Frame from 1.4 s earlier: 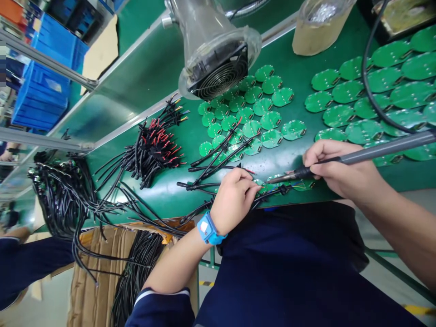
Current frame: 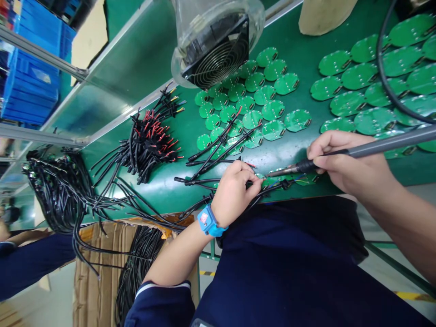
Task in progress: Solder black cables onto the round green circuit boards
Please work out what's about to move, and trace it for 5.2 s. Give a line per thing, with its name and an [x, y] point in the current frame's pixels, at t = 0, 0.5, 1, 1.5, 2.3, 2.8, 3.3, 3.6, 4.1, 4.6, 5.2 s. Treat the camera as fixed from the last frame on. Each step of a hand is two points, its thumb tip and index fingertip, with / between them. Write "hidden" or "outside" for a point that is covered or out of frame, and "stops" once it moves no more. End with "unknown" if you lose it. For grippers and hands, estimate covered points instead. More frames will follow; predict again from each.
soldering iron: [349, 154] [347, 155] [369, 159] [381, 167] [410, 174] [399, 175] [398, 172] [398, 172] [397, 175] [404, 176] [414, 178]
short black cable with red leads: [218, 163] [218, 163] [218, 163] [223, 162] [266, 176] [267, 177] [267, 176] [266, 175] [268, 173] [268, 170] [252, 176]
short black cable with red leads: [223, 155] [223, 155] [223, 155] [223, 155] [223, 155] [223, 155] [223, 155] [223, 155] [223, 155] [223, 155] [249, 125]
left hand: [261, 181]/[259, 186] [260, 181]/[258, 186] [260, 179]/[257, 184] [247, 167]/[246, 163] [284, 175]/[278, 179] [284, 174]/[278, 180] [283, 174]/[278, 180] [285, 176]/[279, 180] [282, 175]/[278, 181] [280, 176]/[278, 182] [263, 130]/[261, 129]
right hand: [313, 159]/[313, 159] [309, 162]/[308, 162] [337, 161]/[339, 157] [335, 168]/[345, 161] [346, 168]/[360, 171] [343, 169]/[357, 171] [348, 165]/[360, 168] [342, 166]/[353, 170] [342, 170]/[353, 171] unknown

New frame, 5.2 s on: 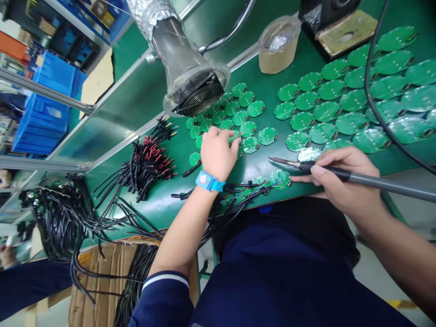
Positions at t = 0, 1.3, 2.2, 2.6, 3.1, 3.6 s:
soldering iron: [349, 176] [381, 184] [385, 183] [385, 184] [398, 173] [396, 178]
short black cable with red leads: [230, 143] [277, 177] [275, 178] [275, 181] [267, 183] [259, 185]
left hand: [242, 146]/[240, 145] [282, 172]/[279, 179] [288, 178]/[282, 182] [289, 178]/[281, 183] [291, 181]/[285, 187] [278, 193]/[274, 177]
right hand: [311, 170]/[320, 167] [334, 176]/[344, 176] [339, 176]/[350, 176] [339, 178]/[350, 176] [371, 166]/[385, 166] [355, 172]/[367, 172]

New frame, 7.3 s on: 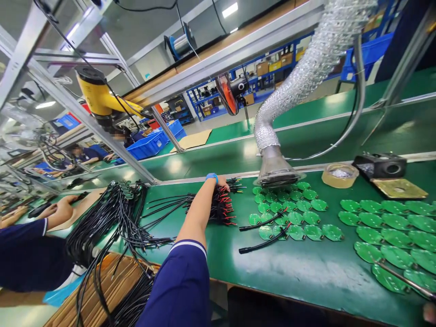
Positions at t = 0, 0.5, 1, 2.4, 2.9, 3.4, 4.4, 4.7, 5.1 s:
soldering iron: hidden hidden [333, 236] hidden hidden outside outside outside outside
bunch of long black cables: hidden [209, 158] hidden [219, 234] [219, 236] [224, 238] stops
long black cable: hidden hidden hidden hidden hidden [226, 248] [220, 255] stops

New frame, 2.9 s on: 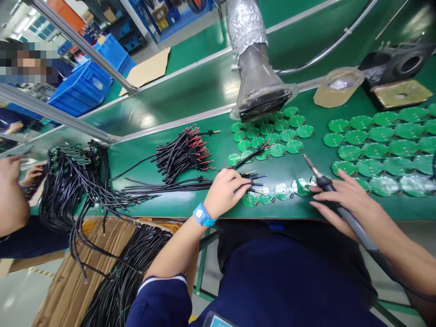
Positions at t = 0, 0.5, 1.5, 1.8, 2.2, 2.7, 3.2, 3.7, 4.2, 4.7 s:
soldering iron: hidden [332, 239] [303, 245] [303, 243] [299, 248] [288, 257] [296, 238] [295, 247] [332, 243] [350, 249]
long black cable: hidden [192, 198] [193, 204] [193, 204] [194, 203] [194, 204] [194, 203] [196, 203] [195, 203] [202, 203]
left hand: [249, 187]/[251, 182] [246, 193]/[251, 189] [247, 205]/[247, 205] [248, 206]/[247, 206] [247, 205]/[247, 207] [248, 203]/[248, 206] [247, 203]/[248, 206] [247, 201]/[247, 205] [249, 200]/[245, 202] [257, 189]/[256, 186]

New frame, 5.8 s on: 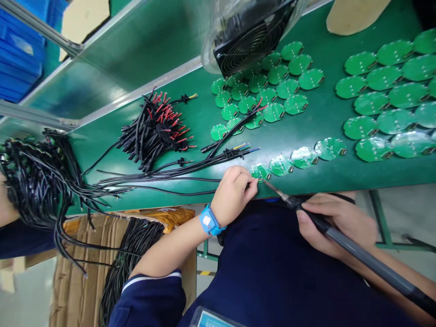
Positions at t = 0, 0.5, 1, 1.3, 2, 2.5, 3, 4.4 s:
soldering iron: [330, 232] [322, 237] [335, 234] [335, 236] [339, 234] [325, 221] [343, 218] [382, 231]
long black cable: [187, 179] [189, 179] [190, 179] [189, 179] [189, 178] [190, 178] [189, 180] [205, 175]
left hand: [257, 182]/[256, 184] [257, 181]/[255, 184] [258, 181]/[254, 183] [256, 179]/[254, 183] [256, 179]/[254, 183] [256, 178]/[255, 181] [255, 176]/[254, 181] [276, 174]/[272, 174]
right hand: [296, 211]/[301, 211] [290, 211]/[298, 221] [298, 210]/[304, 206] [297, 211]/[300, 212] [300, 210]/[303, 210] [292, 203]/[297, 199] [305, 201]/[312, 195] [336, 210]/[347, 201]

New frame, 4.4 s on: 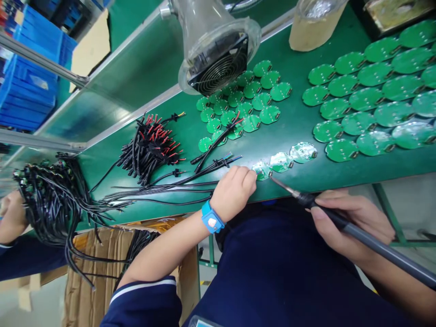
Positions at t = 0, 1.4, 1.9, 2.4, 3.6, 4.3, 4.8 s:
soldering iron: [349, 228] hidden [323, 228] hidden hidden [389, 211] [369, 217]
long black cable: hidden hidden hidden hidden [187, 179] [195, 176] [209, 176]
left hand: [256, 180]/[255, 180] [261, 181]/[259, 183] [260, 178]/[258, 181] [258, 177]/[256, 182] [240, 170]/[237, 166] [249, 160]/[250, 159] [280, 168]/[277, 173]

